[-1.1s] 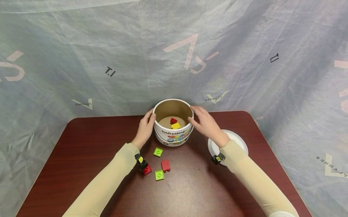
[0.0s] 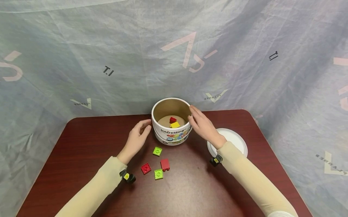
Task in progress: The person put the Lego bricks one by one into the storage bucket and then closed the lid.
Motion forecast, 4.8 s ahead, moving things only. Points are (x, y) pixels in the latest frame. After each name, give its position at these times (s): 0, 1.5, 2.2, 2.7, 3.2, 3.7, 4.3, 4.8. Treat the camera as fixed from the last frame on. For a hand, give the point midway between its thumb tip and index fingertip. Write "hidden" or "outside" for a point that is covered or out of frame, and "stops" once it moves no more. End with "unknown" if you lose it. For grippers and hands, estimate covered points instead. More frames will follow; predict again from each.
flat red Lego brick: (146, 169) (146, 168) (145, 167) (149, 155) (155, 139) (161, 126) (168, 115) (169, 115)
left hand: (150, 122) (148, 168) (147, 167) (150, 156) (156, 141) (162, 128) (168, 117) (170, 114)

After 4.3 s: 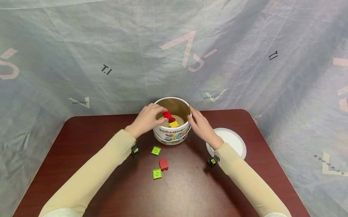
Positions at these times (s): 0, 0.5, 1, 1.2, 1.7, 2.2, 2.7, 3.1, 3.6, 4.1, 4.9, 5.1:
flat red Lego brick: (167, 115) (168, 115) (160, 123) stops
left hand: (167, 116) (169, 114) (168, 114) (164, 115) (155, 122) (153, 137) (156, 149) (156, 151) (157, 151) (156, 152) (158, 152) (159, 149)

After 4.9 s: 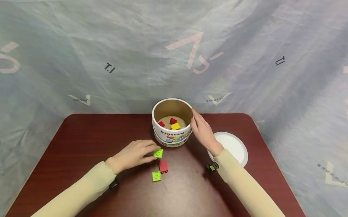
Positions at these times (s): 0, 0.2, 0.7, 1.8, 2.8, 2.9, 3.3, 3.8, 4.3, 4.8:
flat lime green Lego brick: (158, 153) (160, 150) (157, 127) (169, 113) (166, 121) stops
left hand: (159, 154) (161, 152) (158, 130) (169, 114) (170, 113) (170, 113) (168, 113) (168, 116) (165, 127) (164, 148)

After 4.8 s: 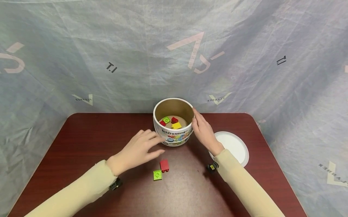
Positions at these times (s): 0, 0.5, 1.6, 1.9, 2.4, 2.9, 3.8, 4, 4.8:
flat lime green Lego brick: (158, 175) (158, 175) (158, 170) (160, 155) (162, 145) (165, 129) (169, 112) (170, 111) hidden
left hand: (165, 147) (160, 170) (158, 171) (161, 158) (162, 146) (164, 131) (168, 113) stops

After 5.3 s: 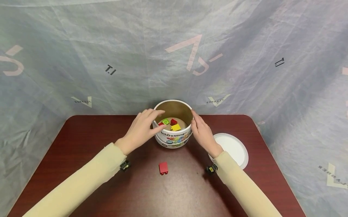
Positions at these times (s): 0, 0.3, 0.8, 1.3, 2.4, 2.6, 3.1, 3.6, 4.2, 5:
red Lego brick: (164, 168) (164, 168) (164, 168) (164, 168) (164, 167) (164, 167) (163, 168) (166, 167) (168, 161) (169, 145)
left hand: (165, 120) (165, 134) (162, 152) (161, 166) (165, 169) (164, 168) (164, 170) (166, 168) (169, 162) (169, 147)

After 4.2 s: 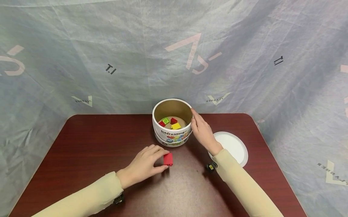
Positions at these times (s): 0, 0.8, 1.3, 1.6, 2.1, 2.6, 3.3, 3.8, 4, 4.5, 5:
red Lego brick: (168, 159) (169, 144) (170, 135) (169, 124) (170, 114) (170, 113) (166, 124) stops
left hand: (169, 161) (169, 146) (171, 137) (170, 126) (170, 115) (171, 114) (169, 113) (165, 117) (162, 120) (158, 125) (155, 116)

